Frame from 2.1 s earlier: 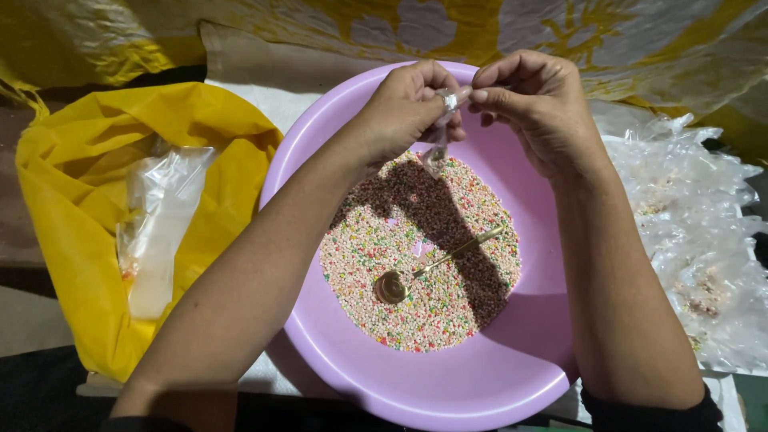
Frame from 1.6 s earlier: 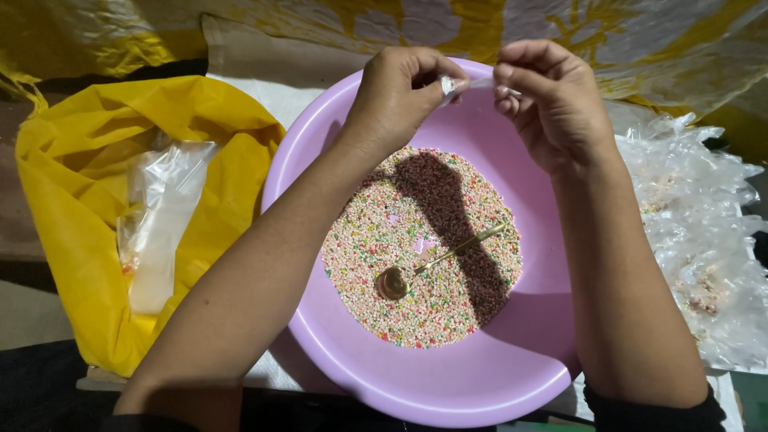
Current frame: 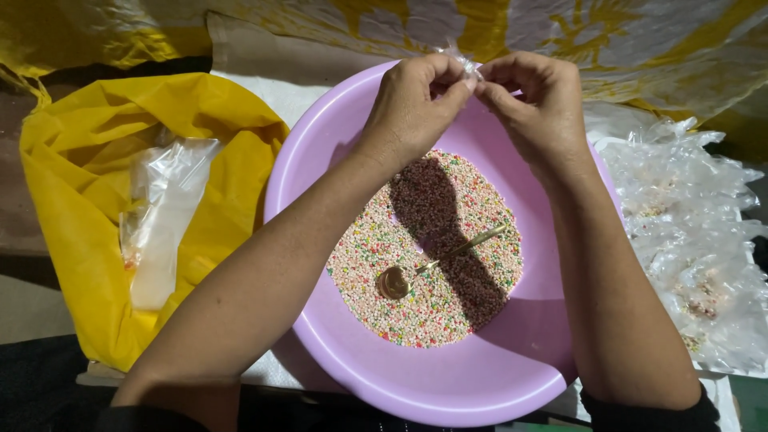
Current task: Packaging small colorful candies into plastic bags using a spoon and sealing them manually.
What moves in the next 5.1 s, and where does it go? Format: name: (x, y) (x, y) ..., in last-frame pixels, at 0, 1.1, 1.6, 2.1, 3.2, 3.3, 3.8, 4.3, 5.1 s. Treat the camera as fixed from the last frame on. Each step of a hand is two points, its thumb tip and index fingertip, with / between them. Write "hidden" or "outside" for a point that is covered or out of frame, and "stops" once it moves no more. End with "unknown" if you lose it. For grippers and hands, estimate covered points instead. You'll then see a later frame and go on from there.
gold metal spoon: (437, 260) (437, 260) (437, 260) (437, 260) (437, 260) (437, 260) (437, 260) (437, 260) (497, 159)
small clear plastic bag: hidden (168, 212) (173, 205) (220, 113) (502, 115) (482, 127) (447, 152) (405, 100) (396, 107)
left hand: (472, 82)/(471, 92) (200, 138)/(211, 125) (202, 159)/(186, 151) (240, 69)/(233, 67) (454, 129)/(445, 49) (485, 122)/(469, 40) (482, 111)/(471, 112) (441, 57)/(438, 68) (431, 70)/(424, 68)

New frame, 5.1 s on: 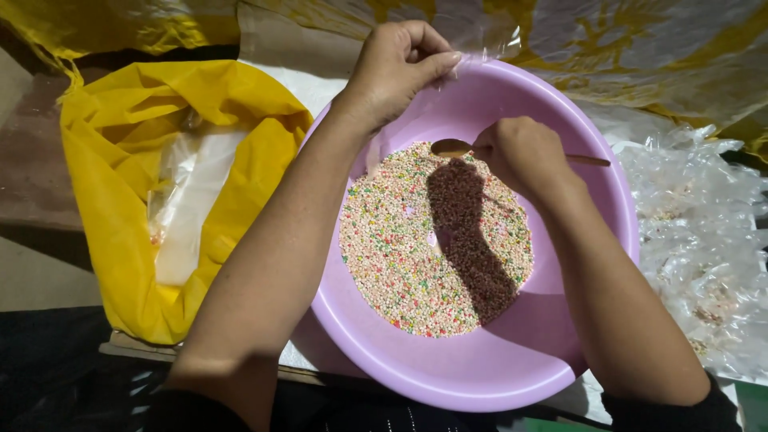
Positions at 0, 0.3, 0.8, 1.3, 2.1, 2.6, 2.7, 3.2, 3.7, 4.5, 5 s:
gold metal spoon: (516, 154) (459, 186) (671, 74) (648, 34) (502, 254) (658, 60) (654, 68) (637, 105) (498, 237) (564, 162) (617, 101)
small clear plastic bag: (426, 94) (432, 102) (455, 106) (463, 103) (459, 106) (473, 107) (474, 106) (463, 108) (425, 142) (452, 133) (461, 131)
left hand: (460, 61)/(454, 58) (464, 74)/(466, 73) (485, 101)/(478, 75) (494, 104)/(485, 76) (488, 113)/(479, 82) (487, 120)/(495, 80) (486, 118)/(497, 77) (485, 101)/(493, 48) (467, 98)/(473, 85) (483, 102)/(493, 94) (482, 101)/(492, 93)
right hand: (478, 152)/(473, 154) (433, 193)/(433, 196) (646, 77)/(640, 67) (704, 27)/(700, 19) (479, 277)/(467, 278) (637, 111)/(613, 111) unknown

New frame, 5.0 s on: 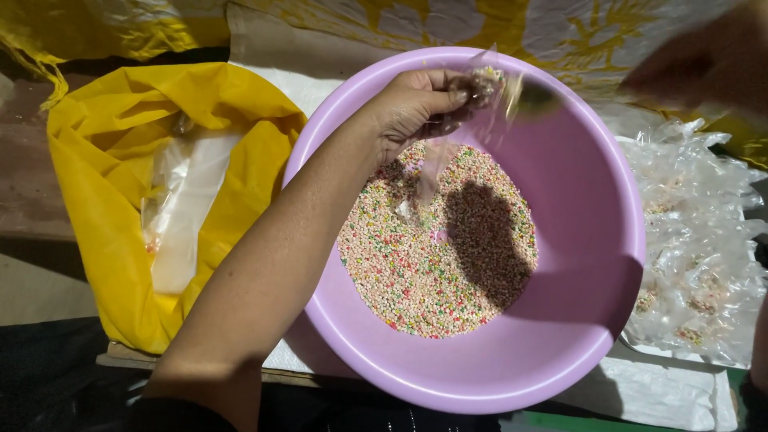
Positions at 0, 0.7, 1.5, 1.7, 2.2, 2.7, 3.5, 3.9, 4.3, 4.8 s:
gold metal spoon: (600, 97) (453, 274) stops
small clear plastic bag: (450, 130) (458, 124) (485, 110) (470, 104) (526, 91) (500, 74) (459, 101) (472, 119) (475, 87) (479, 71)
left hand: (470, 99)/(479, 91) (476, 104)/(484, 90) (453, 88)/(480, 57) (464, 15)/(526, 71) (522, 99)/(521, 131) (497, 51)/(494, 92) (477, 57)/(470, 62) (497, 104)/(480, 107) (491, 81)/(494, 72) (468, 82)/(480, 67)
right hand: (706, 119)/(662, 119) (506, 93)/(498, 88) (531, 68)/(539, 60) (520, 76)/(531, 62) outside/(737, 21) (523, 55)/(505, 39) (472, 163)/(461, 163) (500, 93)/(506, 99) (550, 50)/(569, 63) (484, 92)/(486, 91)

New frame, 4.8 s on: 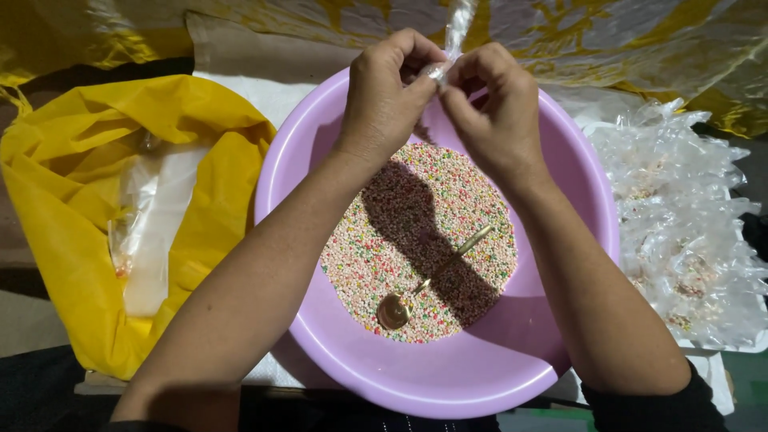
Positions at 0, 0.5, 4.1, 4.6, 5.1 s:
small clear plastic bag: hidden hidden (272, 122) (448, 126) (437, 122)
left hand: (434, 78)/(444, 62) (454, 52)/(458, 88) (297, 33)/(294, 22) (474, 103)/(468, 84) (447, 111)/(443, 101)
right hand: (451, 87)/(452, 86) (456, 78)/(467, 75) (661, 239)/(671, 171) (513, 51)/(518, 70) (530, 46)/(504, 48)

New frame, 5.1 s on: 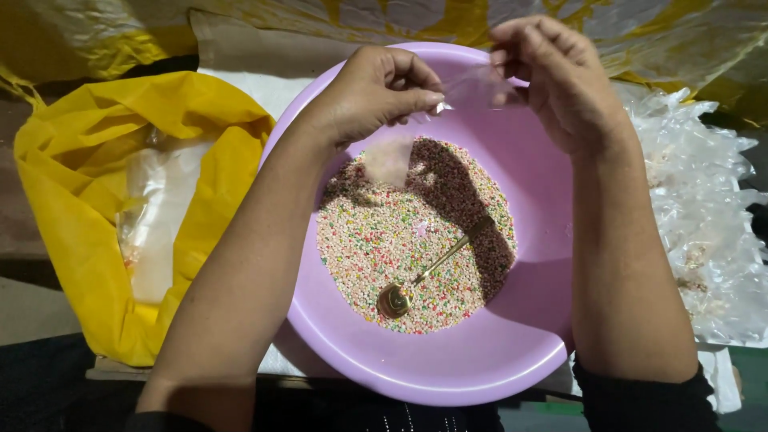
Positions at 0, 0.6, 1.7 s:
small clear plastic bag: (432, 114) (460, 74) (459, 68)
left hand: (442, 103)/(438, 93) (432, 101)/(432, 95) (400, 38)/(409, 31)
right hand: (523, 35)/(497, 39) (578, 3)/(590, 23) (674, 34)/(555, 46)

